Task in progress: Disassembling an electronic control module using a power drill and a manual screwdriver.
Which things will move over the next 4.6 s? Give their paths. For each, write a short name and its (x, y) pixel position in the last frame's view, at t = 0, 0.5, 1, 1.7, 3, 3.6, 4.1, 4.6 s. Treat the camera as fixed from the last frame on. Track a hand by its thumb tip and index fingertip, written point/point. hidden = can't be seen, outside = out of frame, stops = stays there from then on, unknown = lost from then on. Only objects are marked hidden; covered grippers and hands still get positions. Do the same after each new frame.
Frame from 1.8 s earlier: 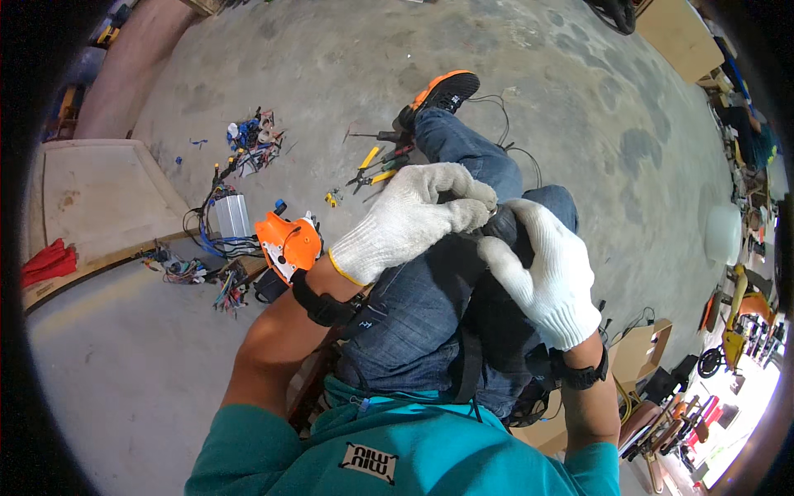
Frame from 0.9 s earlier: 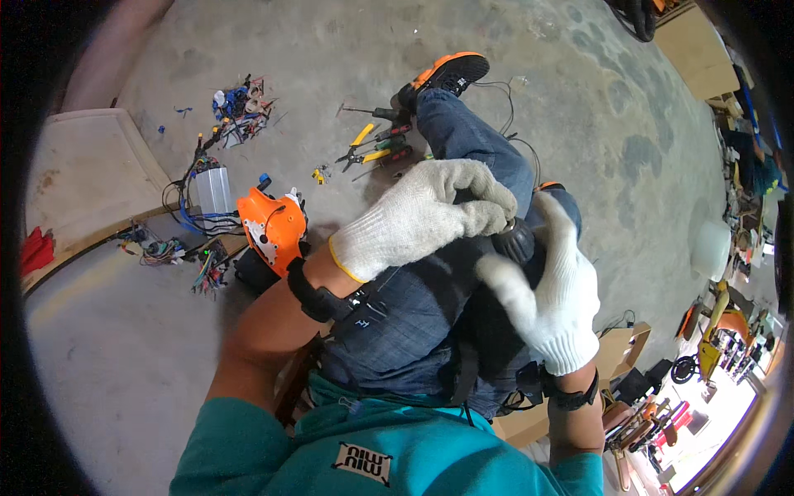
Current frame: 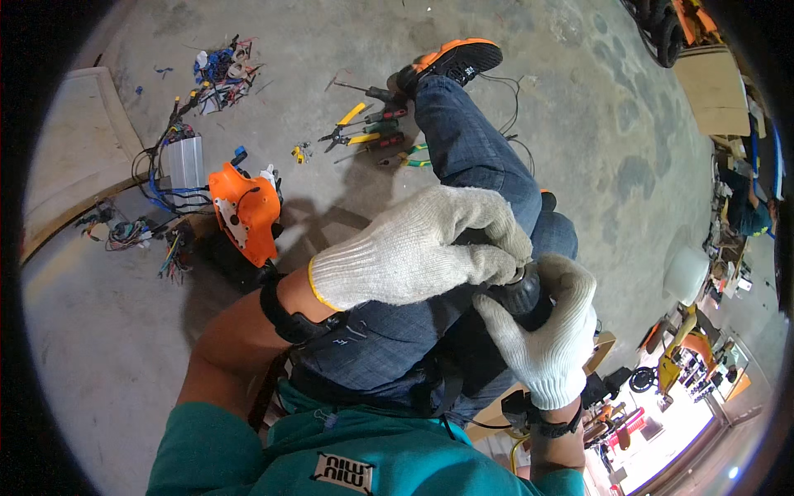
small metal driver bit: hidden hidden hidden hidden hidden hidden (502, 253) (510, 278)
left hand: (505, 270)/(509, 258) (506, 272)/(510, 258) (503, 267)/(509, 253) (503, 268)/(507, 258) (500, 261)/(505, 248) (501, 260)/(504, 247) (493, 222)/(505, 247) (487, 287)/(509, 265)
right hand: (479, 306)/(545, 257) (478, 305)/(539, 247) (484, 304)/(551, 235) (480, 304)/(564, 229) (483, 296)/(549, 230) (480, 296)/(546, 230) (477, 298)/(528, 245) (480, 316)/(530, 260)

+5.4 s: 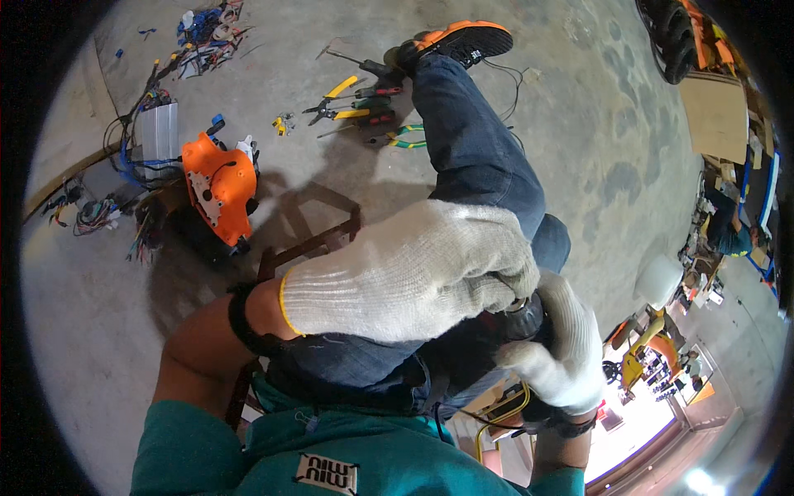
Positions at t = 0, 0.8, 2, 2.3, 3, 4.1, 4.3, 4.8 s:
blue and black cordless drill: (524, 322) (525, 310) (526, 312) (524, 308) (523, 290) (518, 276) (517, 276) (525, 284)
left hand: (502, 301)/(513, 288) (494, 286)/(516, 276) (483, 256)/(499, 245) (481, 252)/(494, 242) (491, 259)/(505, 248) (492, 246)/(504, 239) (488, 247)/(503, 239) (485, 253)/(503, 243)
right hand: (488, 350)/(524, 276) (481, 326)/(522, 264) (518, 365)/(544, 291) (513, 361)/(539, 291) (484, 310)/(537, 255) (488, 292)/(541, 235) (473, 300)/(539, 229) (480, 298)/(537, 240)

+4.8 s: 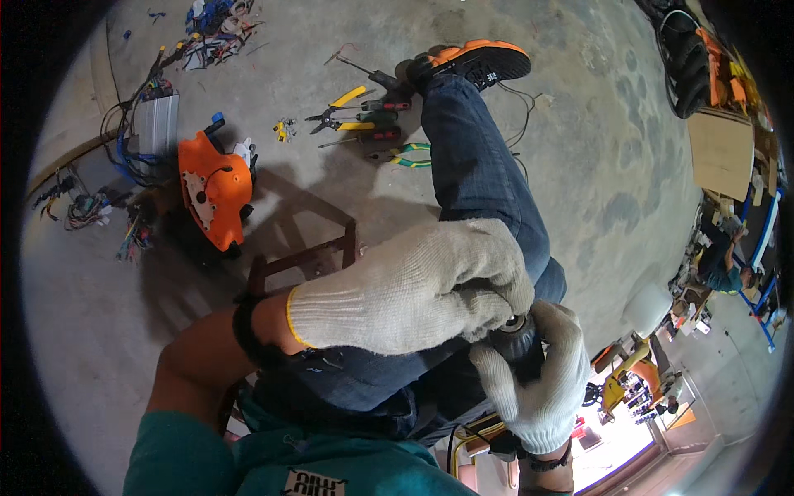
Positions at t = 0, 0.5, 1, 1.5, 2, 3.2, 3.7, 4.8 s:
blue and black cordless drill: (519, 343) (510, 337) (502, 341) (504, 337) (508, 335) (510, 333) (506, 323) (507, 310)
small metal driver bit: (511, 321) hidden hidden hidden hidden hidden hidden (498, 280)
left hand: (484, 314)/(504, 307) (480, 310)/(500, 301) (485, 309)/(497, 299) (491, 297)/(500, 292) (491, 293)/(501, 289) (489, 287)/(501, 280) (478, 282)/(499, 279) (487, 276)/(492, 266)
right hand: (473, 352)/(537, 301) (481, 361)/(517, 291) (476, 372)/(508, 302) (500, 349)/(545, 276) (493, 364)/(565, 275) (536, 336)/(578, 269) (514, 338)/(556, 259) (487, 331)/(528, 268)

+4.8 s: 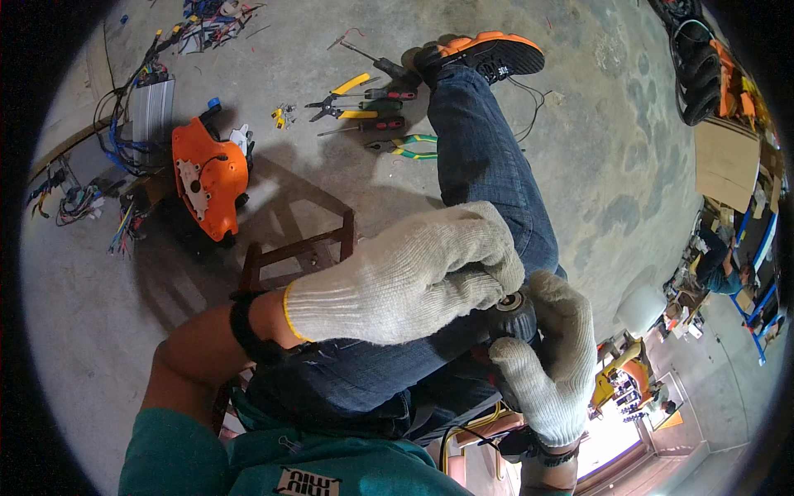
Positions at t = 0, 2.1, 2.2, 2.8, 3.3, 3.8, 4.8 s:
blue and black cordless drill: (512, 326) (532, 353) (533, 357) (623, 276) (496, 126) (485, 106) (489, 104)
small metal driver bit: (507, 299) (460, 248) (455, 245) (366, 242) (275, 240) hidden hidden
left hand: (496, 294)/(502, 284) (422, 233)/(451, 231) (418, 231)/(446, 231) (264, 224)/(283, 215) (248, 222)/(277, 189) (336, 138)/(307, 189) (155, 86)/(144, 86)
right hand: (492, 349)/(536, 282) (480, 359)/(541, 295) (481, 361)/(538, 300) (658, 267)/(648, 256) (519, 125)/(510, 127) (501, 124)/(493, 131) (389, 129)/(389, 121)

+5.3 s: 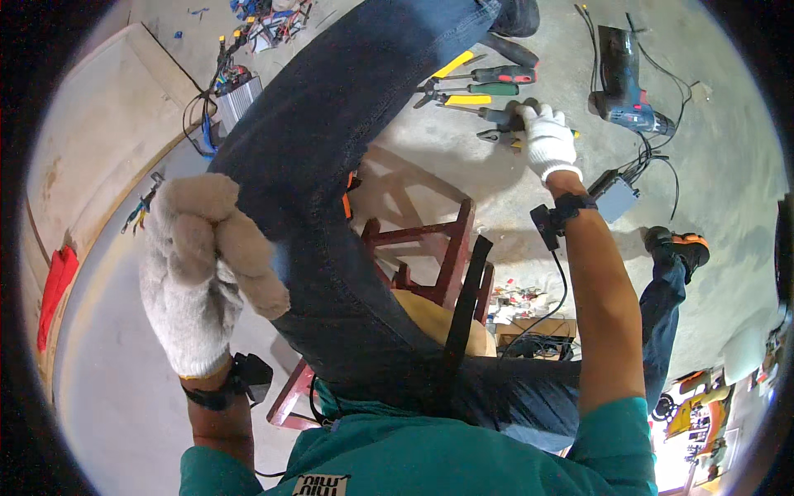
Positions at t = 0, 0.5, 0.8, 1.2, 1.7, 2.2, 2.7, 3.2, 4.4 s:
long black-handled screwdriver: (494, 42) (494, 42) (494, 42) (492, 54) (531, 101) (594, 310) (513, 489) (511, 485) (495, 471)
red and black screwdriver: (496, 115) (515, 111) (528, 113) stops
left hand: (189, 212)/(220, 185) (155, 252)/(193, 215) (176, 234)/(201, 197) (200, 262)/(146, 204) (172, 255)/(190, 188) (355, 364)/(376, 341) (418, 486)/(442, 475) outside/(447, 490) outside/(472, 484)
right hand: (524, 129)/(520, 109) (540, 123)/(544, 108) (549, 91)/(560, 82) (519, 77)/(528, 62) (562, 135)/(570, 113) (607, 346)/(621, 308) (519, 495)/(560, 469) (513, 488)/(549, 470) (494, 474)/(512, 452)

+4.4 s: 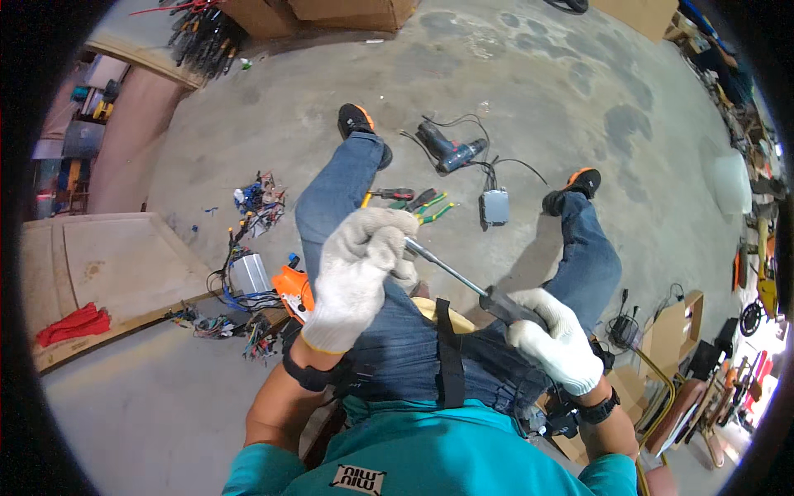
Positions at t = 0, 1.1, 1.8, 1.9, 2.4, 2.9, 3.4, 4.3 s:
long black-handled screwdriver: (486, 296) (544, 160) (503, 208) (500, 205) (496, 207) (512, 190) (583, 205) (577, 350)
grey control module with black cables: (494, 207) (494, 207) (494, 207) (489, 205) (487, 206) (500, 193) (546, 246) (435, 493)
left hand: (386, 230)/(401, 220) (447, 232)/(450, 228) (440, 224)/(440, 222) (443, 221)/(443, 219) (475, 217)/(461, 224) (493, 199)/(483, 197) (517, 237)/(510, 218) (330, 382)/(465, 254)
right hand: (513, 326)/(507, 301) (523, 161)/(526, 173) (493, 213)/(504, 205) (491, 212)/(502, 203) (487, 215)/(495, 212) (501, 201)/(505, 197) (553, 234)/(553, 214) (553, 397)/(581, 334)

